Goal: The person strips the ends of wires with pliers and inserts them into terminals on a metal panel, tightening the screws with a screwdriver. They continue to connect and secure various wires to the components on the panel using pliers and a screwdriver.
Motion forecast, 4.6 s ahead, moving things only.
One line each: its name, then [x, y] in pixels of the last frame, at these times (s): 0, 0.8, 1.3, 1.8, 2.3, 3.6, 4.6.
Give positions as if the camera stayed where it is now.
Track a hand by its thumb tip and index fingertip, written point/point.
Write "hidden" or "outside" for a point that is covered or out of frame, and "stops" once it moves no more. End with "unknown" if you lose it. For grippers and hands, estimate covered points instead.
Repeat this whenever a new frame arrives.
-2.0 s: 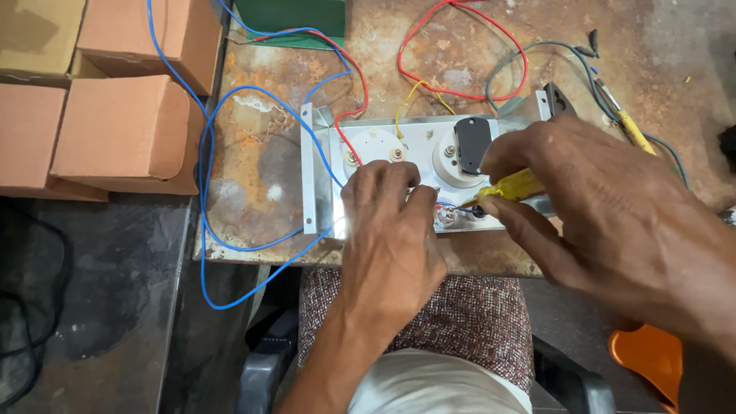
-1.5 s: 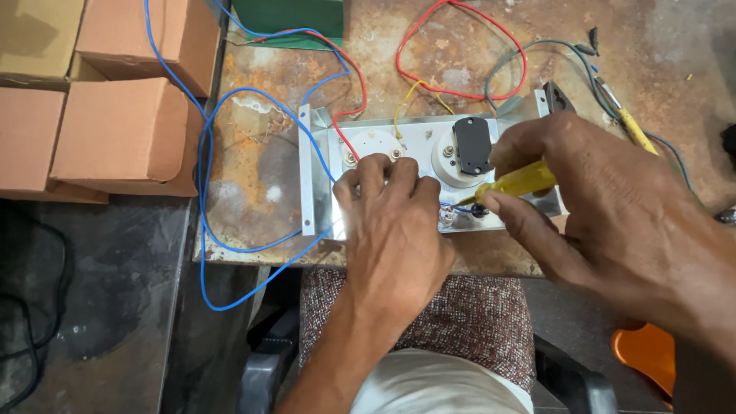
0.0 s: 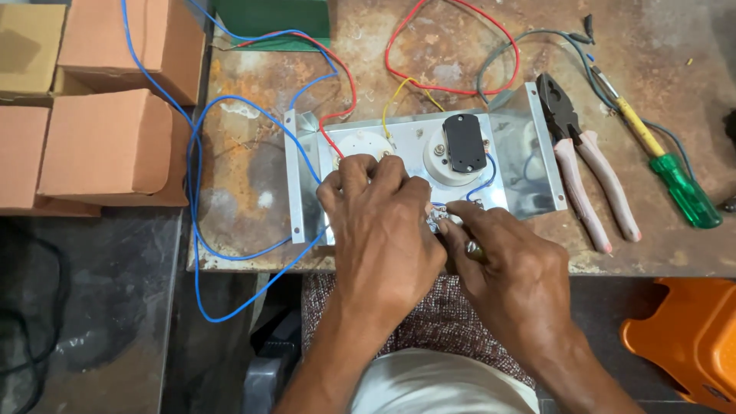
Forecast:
yellow-handled screwdriver: [471, 247] [473, 244] [474, 241] [473, 239] [472, 238] [472, 228] [469, 225]

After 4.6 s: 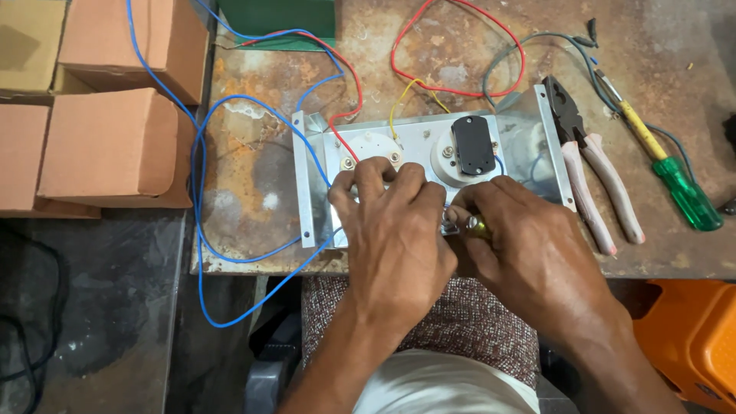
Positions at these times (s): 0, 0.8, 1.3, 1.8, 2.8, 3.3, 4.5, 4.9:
yellow-handled screwdriver: [475, 225] [474, 228] [479, 245] [481, 243] [474, 277] [477, 260] [519, 181] [514, 180]
left hand: [433, 237]/[435, 208] [437, 235]/[433, 203] [440, 232]/[434, 203] [436, 234]/[436, 207] [433, 218]/[438, 210] [435, 224]/[439, 206] [433, 238]/[450, 203] [433, 236]/[454, 200]
right hand: [466, 235]/[466, 205] [464, 236]/[462, 203] [457, 234]/[459, 204] [456, 231]/[460, 204] [450, 272]/[465, 206] [456, 261]/[454, 201] [543, 153]/[572, 145] [539, 149]/[568, 141]

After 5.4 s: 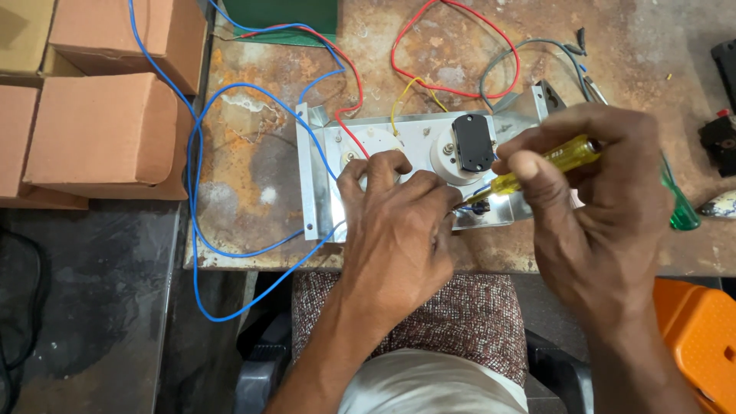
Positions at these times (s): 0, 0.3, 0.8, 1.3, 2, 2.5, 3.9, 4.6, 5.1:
yellow-handled screwdriver: [531, 170] [525, 174] [516, 176] [518, 181] [510, 184] stops
left hand: [443, 227]/[458, 195] [451, 223]/[456, 201] [434, 235]/[452, 200] [435, 238]/[455, 204] [435, 237]/[457, 199] [438, 231]/[457, 201] [443, 240]/[458, 199] [436, 238]/[457, 197] [457, 241]/[454, 204]
right hand: [517, 156]/[564, 126] [490, 185]/[551, 117] [475, 191]/[524, 118] [488, 190]/[515, 122] [485, 200]/[502, 122] [483, 200]/[492, 115] [485, 205]/[504, 127] [484, 199]/[502, 124] [470, 199]/[497, 139]

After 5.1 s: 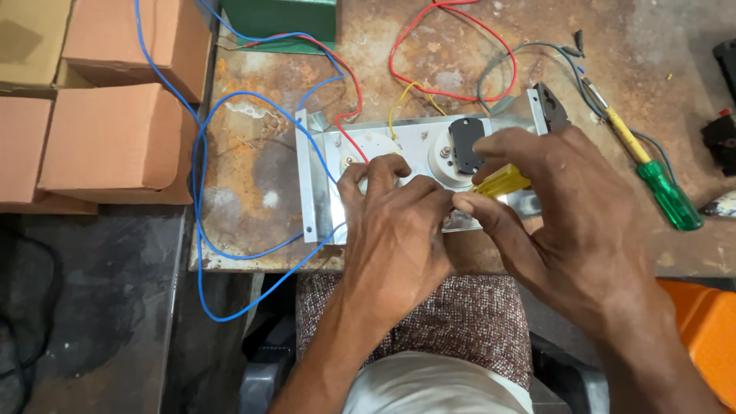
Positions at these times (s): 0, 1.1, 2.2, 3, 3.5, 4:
yellow-handled screwdriver: [498, 184] [560, 180] [582, 135] stops
short red wire: hidden hidden [438, 209] [443, 185] [442, 164] [450, 166]
left hand: [454, 240]/[451, 203] [438, 222]/[459, 191] [404, 241]/[422, 193] [435, 205]/[441, 181] [434, 185]/[441, 153] [444, 194]/[451, 168]
right hand: [465, 197]/[489, 137] [524, 171]/[582, 131] [574, 149]/[593, 116] [447, 213]/[447, 186] [451, 197]/[448, 174] [468, 182]/[470, 156]

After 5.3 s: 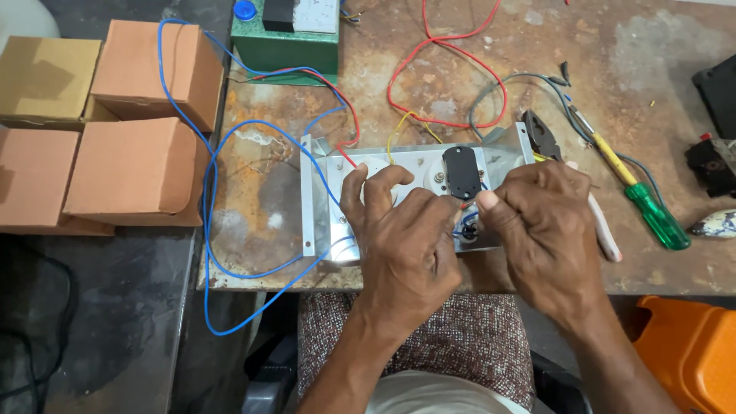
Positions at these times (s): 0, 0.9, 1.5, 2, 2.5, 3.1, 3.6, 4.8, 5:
short red wire: [465, 205] [462, 203] [458, 202] [449, 186] [441, 172] [441, 171] [444, 182] hidden hidden
left hand: [440, 228]/[458, 206] [440, 226]/[459, 202] [442, 223]/[455, 193] [447, 220]/[455, 176] [437, 195]/[439, 178] [433, 193]/[436, 157] [431, 188]/[439, 157] [418, 191]/[406, 135] [418, 195]/[402, 168]
right hand: [483, 200]/[490, 217] [511, 180]/[508, 192] [540, 171]/[537, 180] [556, 210]/[593, 175] [567, 209]/[595, 180] [561, 210]/[601, 187] [591, 191]/[626, 164] [445, 187]/[445, 165] [444, 179]/[440, 161]

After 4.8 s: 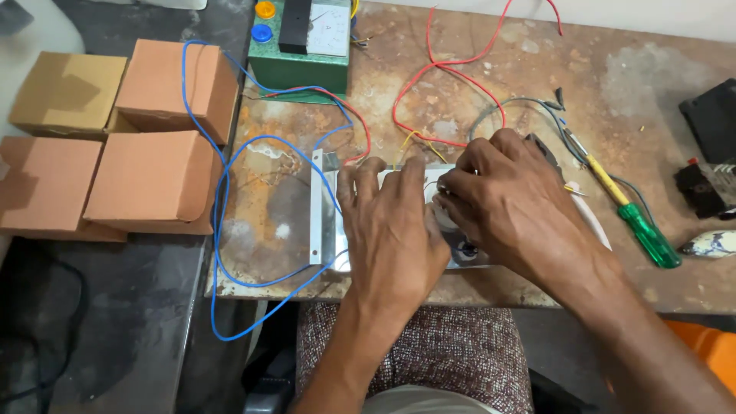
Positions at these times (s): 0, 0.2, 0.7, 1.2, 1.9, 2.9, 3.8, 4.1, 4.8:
left hand: [426, 211]/[417, 157] [426, 214]/[412, 188] [417, 214]/[402, 192] stops
right hand: [451, 207]/[451, 187] [450, 200]/[446, 183] [445, 196]/[448, 178] [450, 206]/[445, 198] [451, 205]/[446, 190] [445, 204]/[448, 188] [450, 197]/[455, 181] [448, 198]/[453, 168] [452, 184]/[463, 181]

